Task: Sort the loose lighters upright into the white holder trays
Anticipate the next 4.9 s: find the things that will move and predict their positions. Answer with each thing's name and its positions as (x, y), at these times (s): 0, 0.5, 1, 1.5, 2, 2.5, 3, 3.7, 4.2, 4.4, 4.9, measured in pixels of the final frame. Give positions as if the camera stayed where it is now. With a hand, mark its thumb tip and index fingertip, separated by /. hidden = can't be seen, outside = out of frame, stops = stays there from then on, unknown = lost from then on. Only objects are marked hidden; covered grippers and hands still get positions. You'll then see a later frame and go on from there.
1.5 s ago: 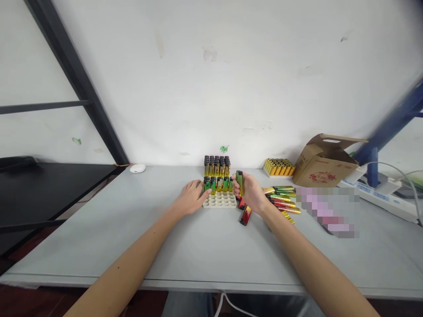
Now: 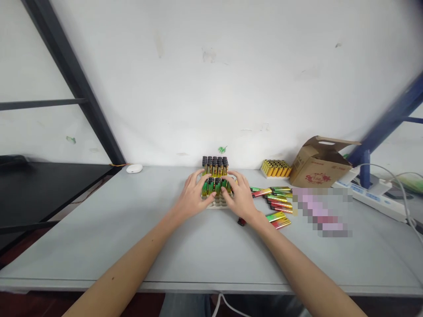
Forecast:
green and yellow lighter: (260, 190) (258, 188) (256, 187) (255, 173) (241, 182) (243, 184) (239, 184) (225, 186) stops
green and yellow lighter: (280, 188) (280, 188) (280, 188) (280, 188) (280, 188) (280, 188) (280, 188) (280, 188) (280, 188) (280, 188) (272, 187)
left hand: (213, 192)/(212, 176) (208, 187)/(207, 176) (207, 185)/(206, 177) (206, 185)/(205, 176) (205, 184)/(206, 176) (206, 185)/(206, 177) stops
right hand: (226, 186)/(222, 177) (257, 190)/(254, 188) (253, 189)/(251, 185) (253, 171)/(251, 170) (240, 175)/(232, 176) (241, 174)/(244, 189) (242, 173)/(236, 185) (229, 188)/(227, 184) (231, 189)/(226, 183) (229, 191)/(223, 180) (267, 181)/(264, 174)

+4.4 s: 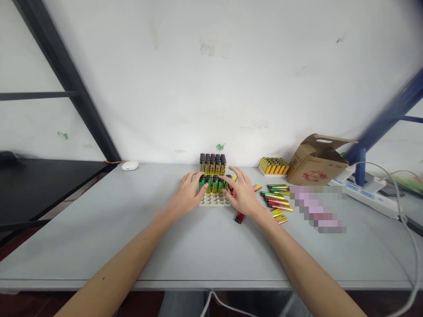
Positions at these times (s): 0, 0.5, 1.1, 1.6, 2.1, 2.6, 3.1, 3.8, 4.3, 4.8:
green and yellow lighter: (278, 186) (269, 185) (263, 183) (259, 172) (234, 185) (232, 185) (233, 186) (237, 182) (228, 184) (228, 184)
right hand: (227, 189)/(221, 178) (265, 179)/(262, 172) (264, 187)/(256, 179) (254, 173)/(254, 170) (235, 174)/(226, 184) (234, 174)/(228, 190) (232, 178)/(232, 193) (233, 179)/(235, 177) (230, 184)/(229, 180) (230, 186)/(227, 178)

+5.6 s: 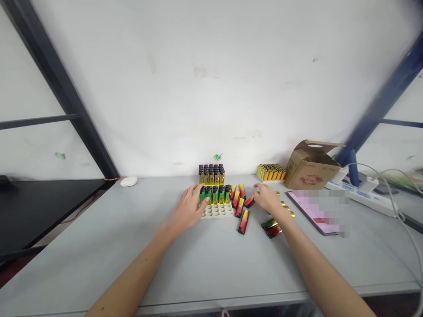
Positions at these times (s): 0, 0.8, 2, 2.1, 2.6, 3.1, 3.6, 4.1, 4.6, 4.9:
green and yellow lighter: (264, 191) (253, 179) (239, 194) (238, 194) (238, 196) (224, 203) (216, 200) (202, 200) stops
left hand: (207, 197)/(206, 185) (206, 196)/(205, 186) (207, 198)/(206, 185) (207, 198)/(206, 185) (206, 197)/(206, 184) (217, 204)/(216, 189) (213, 202)/(213, 194) (203, 198)/(206, 193) stops
right hand: (258, 191)/(254, 187) (249, 178)/(248, 175) (238, 184)/(240, 199) (238, 185)/(239, 200) (236, 187)/(238, 201) (223, 201)/(221, 195) (229, 189)/(225, 187) (238, 182)/(235, 185) (248, 176)/(245, 179) (248, 176)/(245, 179)

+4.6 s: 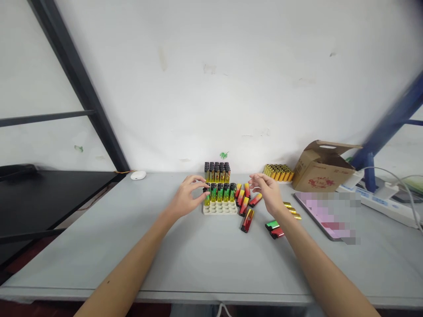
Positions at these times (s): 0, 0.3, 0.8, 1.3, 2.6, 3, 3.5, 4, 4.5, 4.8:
green and yellow lighter: hidden hidden hidden hidden (273, 190) (251, 178) (250, 189) (248, 189) (242, 186) (227, 199)
left hand: (207, 192)/(210, 189) (207, 191)/(209, 188) (206, 190)/(209, 188) (208, 194)/(209, 179) (209, 201)/(207, 193) (209, 201)/(207, 193) (208, 200)/(207, 194) (209, 200)/(207, 195) (210, 191)/(209, 179) (218, 201)/(221, 196)
right hand: (254, 175)/(250, 178) (254, 175)/(250, 178) (255, 174)/(252, 177) (258, 173)/(255, 176) (270, 192)/(272, 192) (246, 174)/(245, 176) (249, 179)/(249, 193) (249, 181)/(247, 194) (242, 183)/(238, 177) (226, 204)/(226, 183)

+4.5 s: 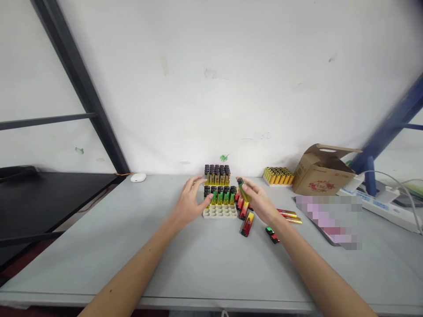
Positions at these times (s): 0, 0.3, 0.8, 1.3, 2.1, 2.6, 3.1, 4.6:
green and yellow lighter: (243, 189) (227, 203) (222, 202) (214, 202) (214, 199) stops
green and yellow lighter: (271, 232) (271, 232) (271, 232) (271, 232) (271, 232) (271, 232) (274, 230) (252, 189)
left hand: (210, 194)/(209, 182) (219, 205)/(221, 199) (217, 202)/(219, 199) (212, 200)/(215, 198) (210, 198)/(214, 194) (212, 202)/(208, 179) (213, 203)/(208, 182) (214, 200)/(209, 181)
right hand: (242, 186)/(238, 180) (226, 208)/(226, 186) (226, 204)/(225, 188) (241, 186)/(237, 187) (244, 184)/(240, 188) (268, 179)/(264, 181) (274, 229)/(272, 228) (252, 177)/(251, 193)

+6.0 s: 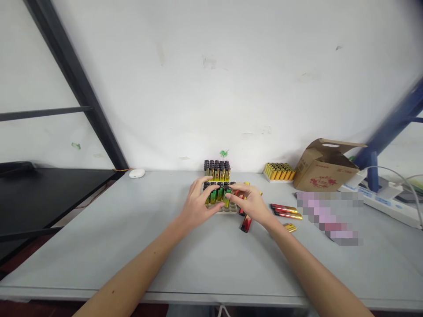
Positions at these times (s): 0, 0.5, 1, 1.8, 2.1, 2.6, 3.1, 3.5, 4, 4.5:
white holder tray with green lighters: (221, 207) (221, 207) (221, 207) (221, 207) (220, 206) (214, 205) (206, 203) (208, 204) (212, 205) (218, 205)
green and yellow lighter: (227, 196) (222, 193) (218, 194) (219, 195) (220, 194) hidden hidden hidden hidden hidden
red and yellow lighter: (238, 189) (238, 189) (238, 189) (238, 189) (238, 189) (237, 191) (229, 191) (231, 194) (240, 185) (248, 176)
left hand: (222, 201)/(220, 188) (218, 198)/(221, 193) (215, 195)/(219, 187) (214, 196)/(207, 181) (213, 196)/(209, 187) (208, 195)/(206, 187) (201, 194)/(200, 184) (205, 196)/(202, 188) (207, 198)/(200, 193) (213, 197)/(210, 189)
right hand: (227, 195)/(224, 192) (231, 190)/(227, 182) (242, 181)/(237, 179) (240, 188)/(235, 183) (251, 182)/(244, 180) (239, 194)/(233, 188) (231, 198)/(225, 189) (228, 195)/(228, 193) (245, 183)/(241, 180) (247, 181)/(247, 175)

